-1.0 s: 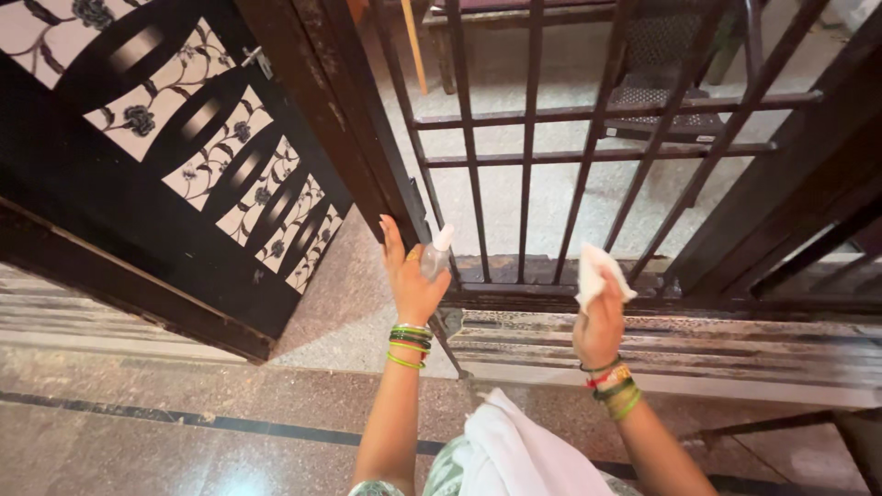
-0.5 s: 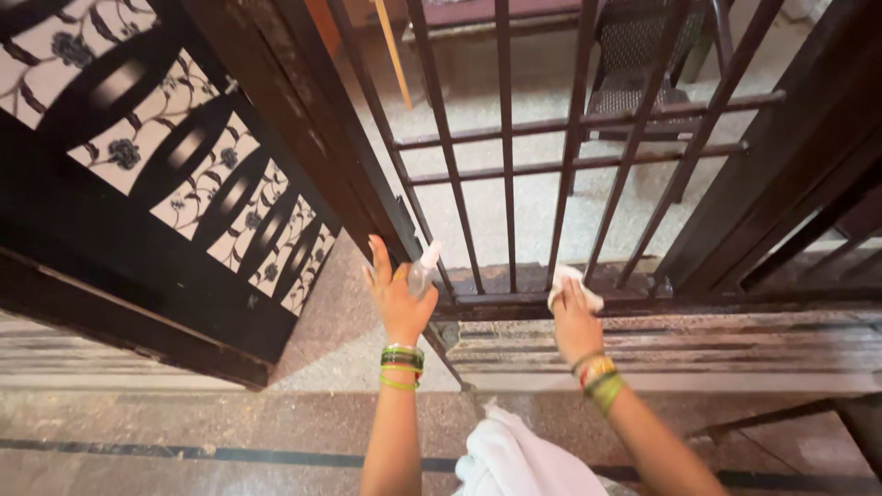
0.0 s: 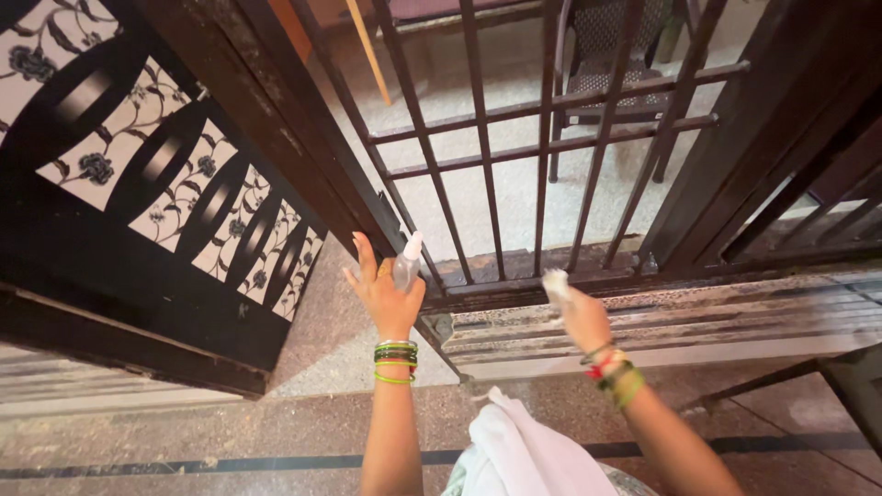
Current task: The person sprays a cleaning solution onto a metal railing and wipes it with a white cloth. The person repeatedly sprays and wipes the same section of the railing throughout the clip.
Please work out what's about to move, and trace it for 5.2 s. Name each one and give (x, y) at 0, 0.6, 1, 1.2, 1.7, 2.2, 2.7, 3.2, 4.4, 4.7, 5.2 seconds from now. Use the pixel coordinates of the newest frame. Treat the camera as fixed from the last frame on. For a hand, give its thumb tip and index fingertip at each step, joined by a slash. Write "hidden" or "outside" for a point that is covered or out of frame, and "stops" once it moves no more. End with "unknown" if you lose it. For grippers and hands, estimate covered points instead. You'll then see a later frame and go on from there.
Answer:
small clear spray bottle: (407, 265) (408, 265) (407, 263) (407, 265) (410, 265) (407, 263) (406, 261) (543, 309) (641, 326) (639, 316) (663, 263)
white cloth: (557, 287) (597, 258) (595, 257) (597, 269) (631, 265) (621, 262) (628, 259) (574, 299) (581, 342) (599, 351) (549, 376)
left hand: (416, 278)/(404, 268) (419, 279)/(404, 267) (419, 277)/(403, 266) (417, 279)/(403, 266) (419, 279)/(403, 264) (419, 276)/(402, 264) (418, 276)/(403, 262) (551, 336)/(548, 296) (593, 368)/(586, 353) (611, 370)/(602, 366) (567, 364)/(559, 364)
right hand: (569, 299)/(558, 295) (582, 276)/(577, 257) (579, 274)/(572, 256) (585, 291)/(580, 274) (612, 289)/(613, 261) (608, 293)/(610, 266) (616, 272)/(614, 250) (584, 304)/(567, 296) (655, 292)/(654, 261) (619, 307)/(639, 273) (645, 249)/(666, 229)

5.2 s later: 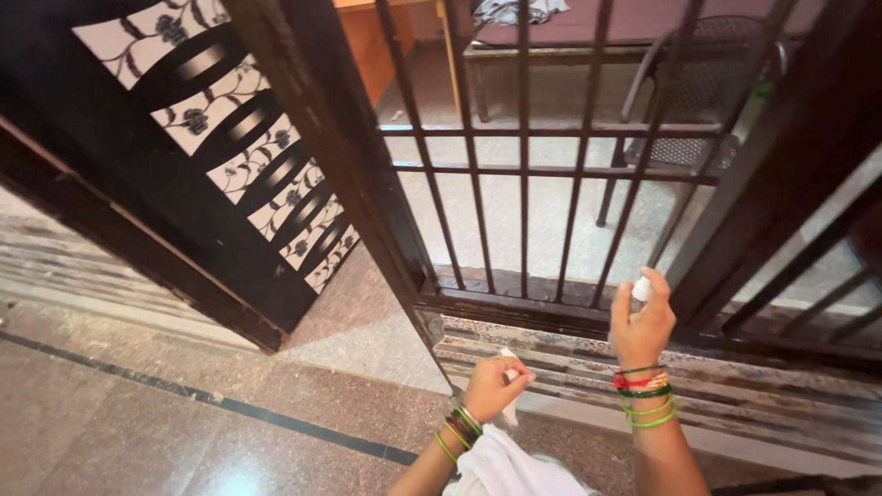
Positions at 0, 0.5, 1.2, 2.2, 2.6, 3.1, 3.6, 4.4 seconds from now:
small clear spray bottle: (638, 300) (448, 259) (436, 304) (628, 385) (689, 358) (731, 278) (646, 191) (372, 243)
white cloth: (511, 383) (451, 380) (376, 348) (415, 352) (439, 357) (432, 354) (401, 353) (347, 360)
left hand: (531, 377)/(524, 376) (461, 365)/(460, 353) (370, 338)/(371, 331) (408, 343)/(412, 338) (431, 348)/(435, 343) (425, 346)/(429, 339) (393, 346)/(396, 341) (338, 353)/(340, 348)
right hand: (625, 284)/(648, 267) (440, 252)/(439, 232) (429, 297)/(428, 282) (625, 367)/(643, 361) (689, 337)/(718, 331) (755, 247)/(786, 239) (655, 155)/(683, 139) (354, 233)/(354, 215)

